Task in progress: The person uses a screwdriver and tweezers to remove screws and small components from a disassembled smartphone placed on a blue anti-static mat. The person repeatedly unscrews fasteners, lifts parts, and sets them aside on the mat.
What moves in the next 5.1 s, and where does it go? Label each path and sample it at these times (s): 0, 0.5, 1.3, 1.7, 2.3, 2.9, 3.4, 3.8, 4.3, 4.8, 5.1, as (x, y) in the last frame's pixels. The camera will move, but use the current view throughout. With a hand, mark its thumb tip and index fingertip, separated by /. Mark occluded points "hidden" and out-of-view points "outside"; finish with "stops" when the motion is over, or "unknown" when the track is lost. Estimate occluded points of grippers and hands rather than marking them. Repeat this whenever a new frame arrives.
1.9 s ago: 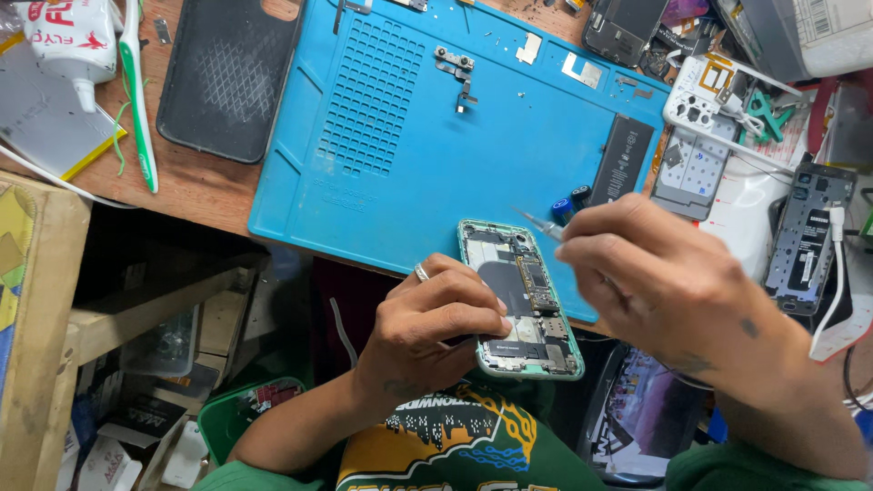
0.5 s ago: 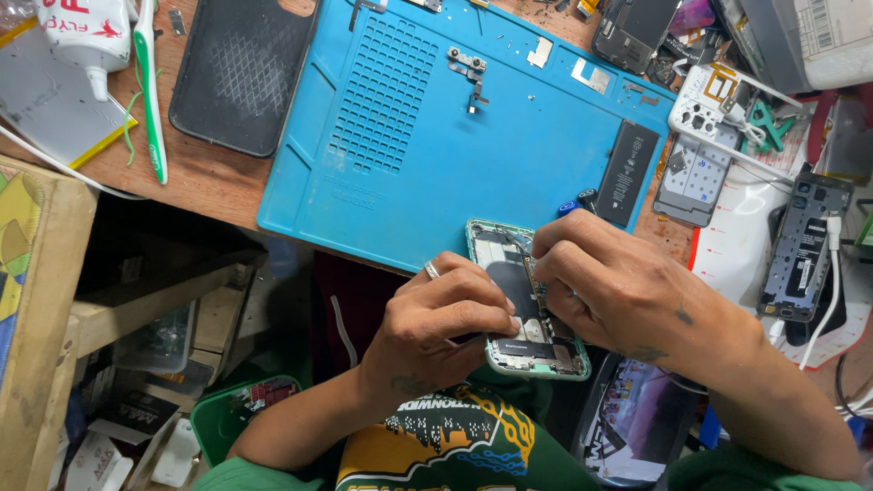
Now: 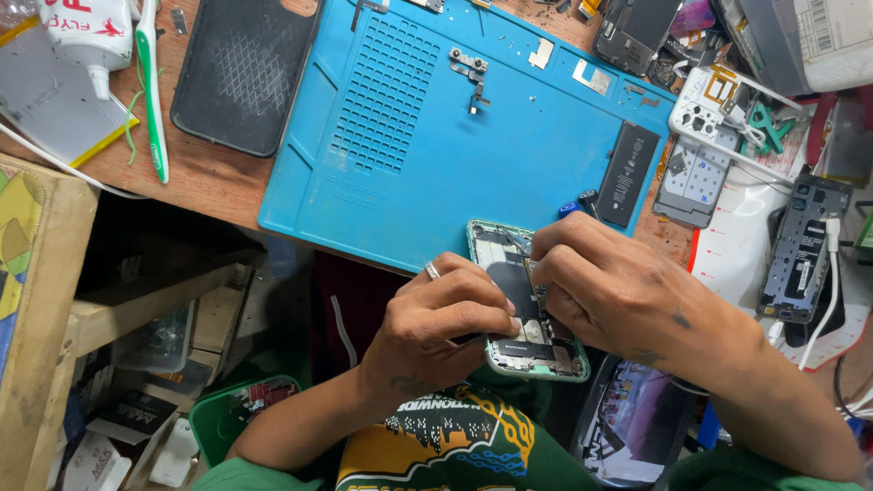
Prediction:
precision screwdriver with red cap: hidden hidden hidden hidden hidden hidden hidden hidden hidden (616, 166) (587, 162)
right hand: (542, 297)/(551, 279) (537, 297)/(546, 279) (543, 306)/(541, 281) (551, 322)/(527, 291) (531, 302)/(513, 273) (541, 285)/(524, 255) (538, 287)/(524, 245) (544, 281)/(536, 259) (552, 271)/(553, 247) (609, 172)/(627, 162) (584, 170)/(592, 151)

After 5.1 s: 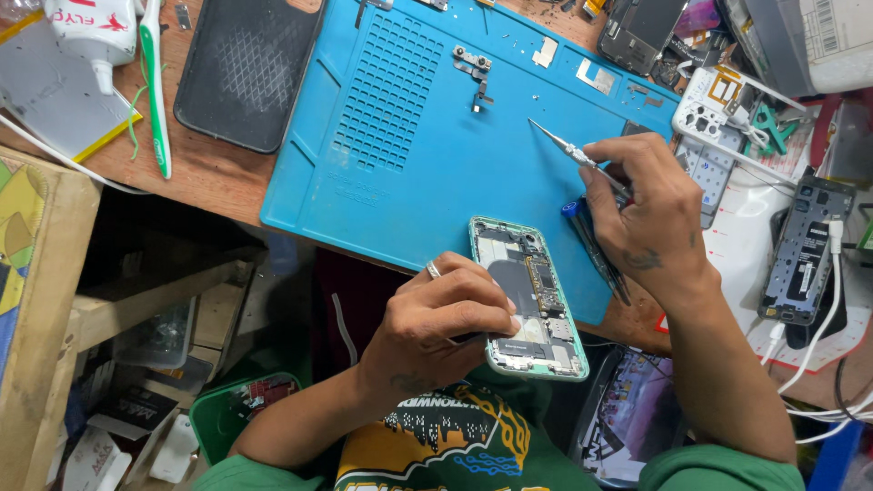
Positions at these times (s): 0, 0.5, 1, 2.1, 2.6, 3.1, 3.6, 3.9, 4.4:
opened mint-green smartphone chassis: (528, 299) (528, 300) (527, 301) (528, 301) (529, 301) (512, 288) (515, 266) (517, 264) (524, 266)
precision screwdriver with red cap: (587, 162) (574, 164) (568, 165) (576, 145) (666, 196) (678, 218) (670, 224) stops
left hand: (502, 342)/(508, 328) (504, 346)/(507, 328) (501, 345)/(507, 329) (502, 344)/(507, 329) (503, 349)/(509, 331) (475, 347)/(495, 323) (468, 312)/(492, 296) (450, 321)/(497, 296) (493, 227)/(511, 212)
right hand: (584, 170)/(592, 152) (572, 182)/(545, 128) (568, 181)/(537, 113) (586, 157)/(550, 109) (652, 198)/(649, 159) (663, 224)/(678, 201) (661, 233)/(676, 212) (662, 234)/(681, 225) (662, 230)/(674, 220)

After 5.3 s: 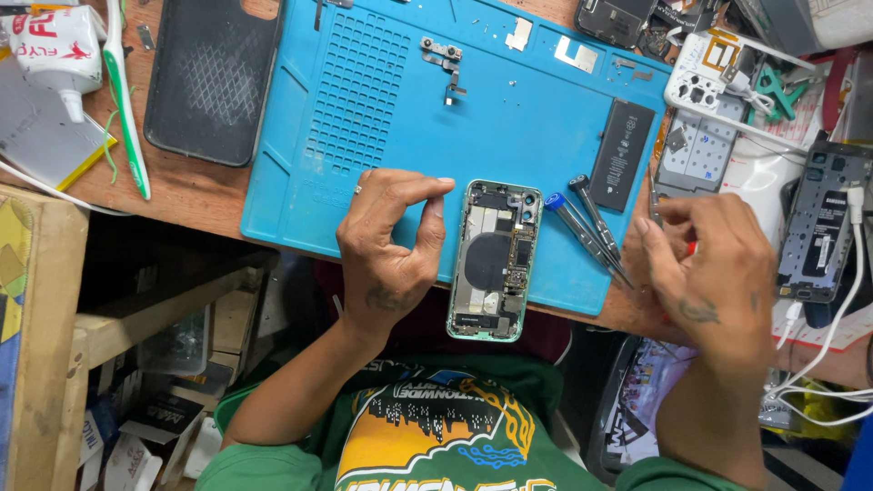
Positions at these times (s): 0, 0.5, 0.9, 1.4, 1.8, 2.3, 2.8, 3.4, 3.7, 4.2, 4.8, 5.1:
precision screwdriver with red cap: (656, 214) (699, 208) (697, 204) (559, 183) (535, 175) (527, 177) (514, 169) (517, 190) (522, 181) (516, 188) (519, 183) (520, 180)
left hand: (438, 201)/(444, 185) (436, 201)/(443, 185) (445, 203)/(449, 183) (466, 213)/(459, 185) stops
right hand: (640, 223)/(661, 218) (701, 217)/(716, 224) (666, 199)/(701, 191) (531, 184)/(589, 134) (509, 180)/(554, 134) (496, 181)/(536, 127) (497, 184)/(515, 128) (512, 202)/(532, 167) (517, 200)/(548, 154) (505, 197)/(529, 159) (510, 198)/(533, 157) (519, 190)/(545, 151)

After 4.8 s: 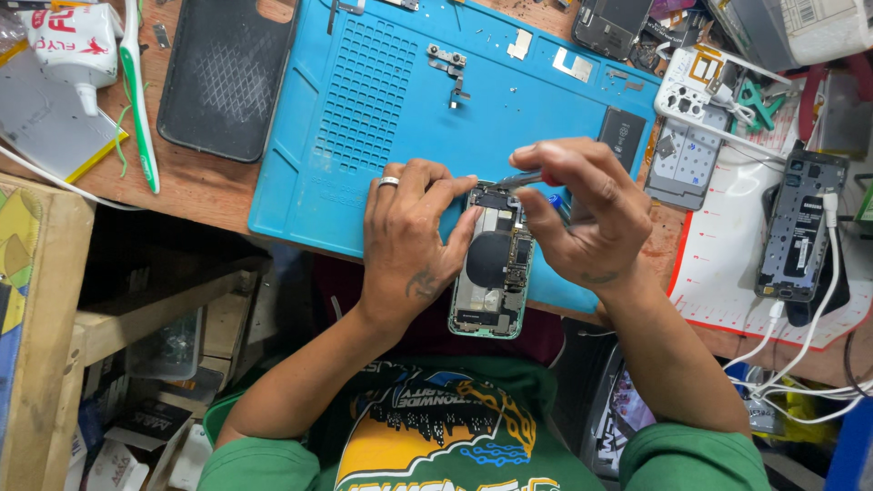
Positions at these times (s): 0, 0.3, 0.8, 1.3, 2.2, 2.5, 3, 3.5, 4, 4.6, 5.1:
opened mint-green smartphone chassis: (494, 259) (494, 259) (494, 259) (497, 263) (514, 259) (514, 259) (514, 259) (514, 259) (499, 254) stops
precision screwdriver with red cap: (528, 179) (529, 176) (555, 172) (569, 174) (659, 163) (656, 161) (652, 158) (631, 166) (542, 175) (527, 172) (516, 170)
left hand: (477, 211)/(470, 181) (477, 211)/(470, 181) (481, 205)/(473, 178) (497, 195)/(494, 185) (493, 100)/(503, 106) (509, 105)/(505, 105) (512, 101)/(501, 104) (504, 95)/(502, 91) (475, 218)/(464, 199) stops
right hand: (518, 194)/(544, 153) (527, 186)/(555, 147) (562, 182)/(607, 137) (579, 180)/(638, 133) (663, 165)/(750, 126) (662, 163)/(747, 124) (657, 159)/(736, 120) (631, 172)/(705, 129) (537, 183)/(573, 148) (522, 178)/(551, 142) (510, 176)/(534, 144)

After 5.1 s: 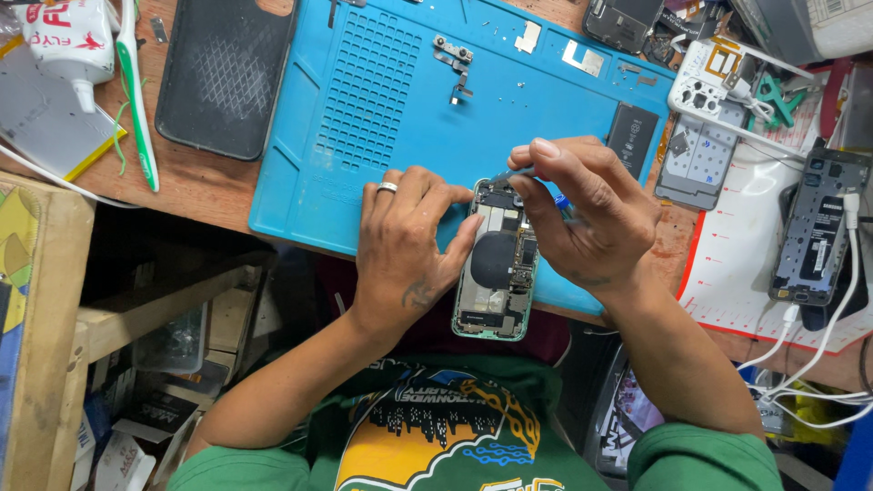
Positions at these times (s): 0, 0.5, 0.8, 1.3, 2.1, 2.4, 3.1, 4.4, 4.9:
opened mint-green smartphone chassis: (498, 261) (497, 260) (498, 261) (497, 259) (496, 259) (497, 258) (501, 259) (526, 256) (526, 256)
precision screwdriver with red cap: (517, 173) (508, 170) (514, 172) (514, 181) (519, 165) (513, 172) (567, 156) (644, 161) (643, 157)
left hand: (478, 221)/(464, 204) (479, 220)/(464, 203) (479, 220)/(465, 203) (477, 219)/(464, 203) (476, 220)/(463, 202) (477, 219)/(463, 200) (484, 206)/(472, 189) (504, 90)/(495, 91) (495, 95)/(501, 86)
right hand: (512, 179)/(535, 147) (502, 182)/(514, 145) (513, 180)/(526, 143) (503, 192)/(525, 155) (506, 179)/(536, 126) (501, 185)/(527, 139) (561, 170)/(632, 106) (623, 168)/(738, 115) (624, 160)/(731, 114)

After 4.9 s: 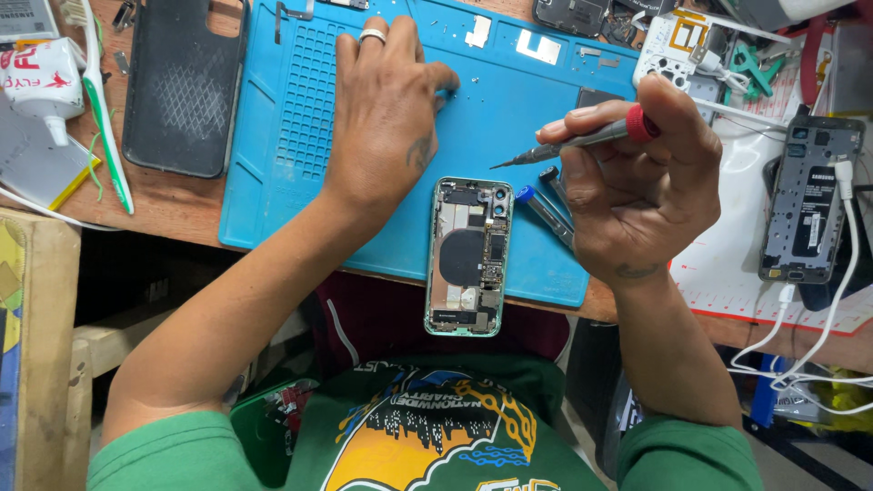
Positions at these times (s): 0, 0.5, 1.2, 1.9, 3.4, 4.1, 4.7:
precision screwdriver with red cap: (576, 143) (580, 140) (541, 205) (493, 224) (511, 218) (494, 232) (504, 227)
left hand: (440, 94)/(446, 84) (439, 96)/(442, 87) (436, 235)/(423, 202) (438, 244)/(416, 224) (441, 242)/(457, 203) stops
right hand: (564, 148)/(652, 89) (569, 149)/(658, 88) (514, 203)/(518, 169) (472, 223)/(503, 224) (483, 213)/(506, 220) (473, 229)/(494, 229) (480, 220)/(500, 221)

